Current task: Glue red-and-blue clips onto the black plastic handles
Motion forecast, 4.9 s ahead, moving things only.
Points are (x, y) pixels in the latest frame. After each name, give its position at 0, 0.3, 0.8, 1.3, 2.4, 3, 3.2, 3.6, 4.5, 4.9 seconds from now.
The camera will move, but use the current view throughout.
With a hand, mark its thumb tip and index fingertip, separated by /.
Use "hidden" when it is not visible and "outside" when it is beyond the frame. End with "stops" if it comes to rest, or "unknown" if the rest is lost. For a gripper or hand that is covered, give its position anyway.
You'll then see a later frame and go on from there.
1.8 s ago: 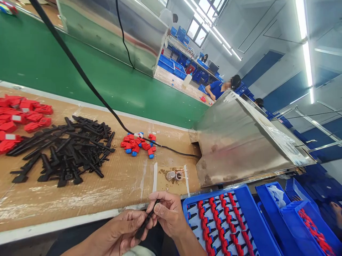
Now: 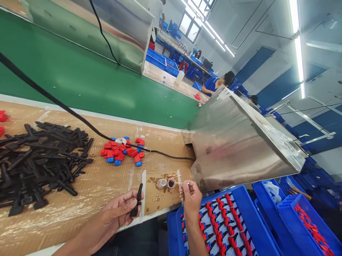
black plastic handle: (137, 201) (143, 198) (149, 203) (147, 205) (145, 211) (139, 209) (136, 210) (135, 214) (126, 213) (98, 210)
thin wooden glue stick: (178, 183) (179, 182) (163, 216) (158, 216) (150, 225) (141, 233) (135, 237) (142, 236) (176, 186) (176, 185)
left hand: (139, 199)/(141, 199) (146, 197)/(147, 198) (150, 203)/(155, 206) (147, 208)/(146, 214) (143, 217)/(143, 223) (141, 213)/(138, 223) (139, 215)/(138, 225) (136, 217)/(139, 224) (125, 215)/(130, 212) (96, 208)/(105, 203)
right hand: (184, 182)/(181, 184) (187, 180)/(185, 183) (165, 216)/(163, 218) (165, 214)/(162, 219) (158, 223)/(154, 228) (148, 237)/(140, 244) (143, 242)/(136, 248) (150, 237)/(146, 241) (177, 185)/(176, 185) (178, 184)/(180, 178)

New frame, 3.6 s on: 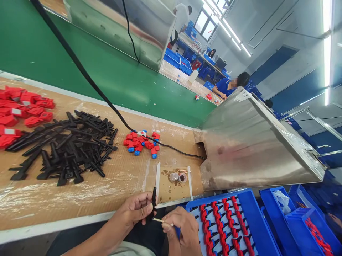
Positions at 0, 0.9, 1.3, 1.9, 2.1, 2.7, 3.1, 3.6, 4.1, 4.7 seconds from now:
black plastic handle: (153, 201) (146, 199) (124, 193) (119, 190) (115, 190) (116, 199) (114, 197) (122, 194) (123, 194) (123, 192)
thin wooden glue stick: (161, 221) (189, 182) (189, 181) (184, 181) stops
red-and-blue clip: (155, 151) (155, 151) (155, 151) (156, 152) (153, 160) (143, 193) (141, 195) (126, 206) (125, 209) (118, 208)
left hand: (157, 204)/(155, 211) (147, 200)/(148, 199) (123, 190)/(128, 188) (119, 190)/(123, 186) (115, 190)/(123, 185) (116, 201)/(122, 195) (114, 197)/(123, 194) (122, 194)/(124, 199) (123, 196)/(121, 202) (126, 197)/(123, 201)
right hand: (167, 224)/(163, 227) (189, 181)/(187, 181) (190, 180)/(192, 175) (157, 157)/(156, 154) (154, 163)/(155, 158) (155, 189)/(152, 184) (149, 199)/(144, 193) (136, 204)/(129, 196) (132, 210)/(135, 188) (128, 211)/(134, 190)

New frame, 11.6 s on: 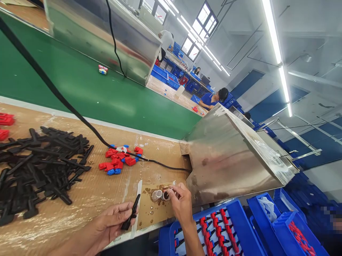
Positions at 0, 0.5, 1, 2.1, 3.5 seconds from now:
thin wooden glue stick: (169, 191) (173, 194) (176, 190) (153, 228) (139, 235)
black plastic handle: (131, 212) (128, 215) (134, 211) (141, 213) (132, 214)
left hand: (134, 213)/(137, 212) (132, 211)/(135, 207) (136, 209)/(139, 203) (143, 211)/(147, 208) (136, 210)/(142, 213)
right hand: (168, 189)/(163, 190) (174, 194)/(168, 197) (185, 186)/(178, 194) (162, 229)/(152, 230) (149, 243)/(141, 240)

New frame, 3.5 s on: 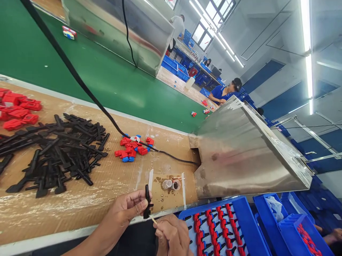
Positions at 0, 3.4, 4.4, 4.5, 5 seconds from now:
thin wooden glue stick: (155, 221) (182, 186) stops
black plastic handle: (147, 201) (112, 204) hidden hidden hidden
left hand: (151, 198)/(156, 200) (108, 205)/(118, 196) unknown
right hand: (163, 229)/(155, 225) (135, 193)/(135, 194) unknown

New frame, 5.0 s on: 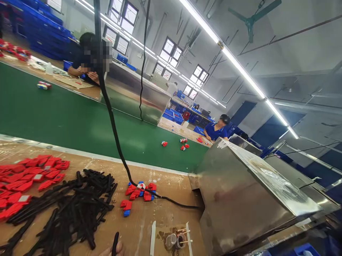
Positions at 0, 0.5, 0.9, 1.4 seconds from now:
black plastic handle: hidden (120, 251) outside outside

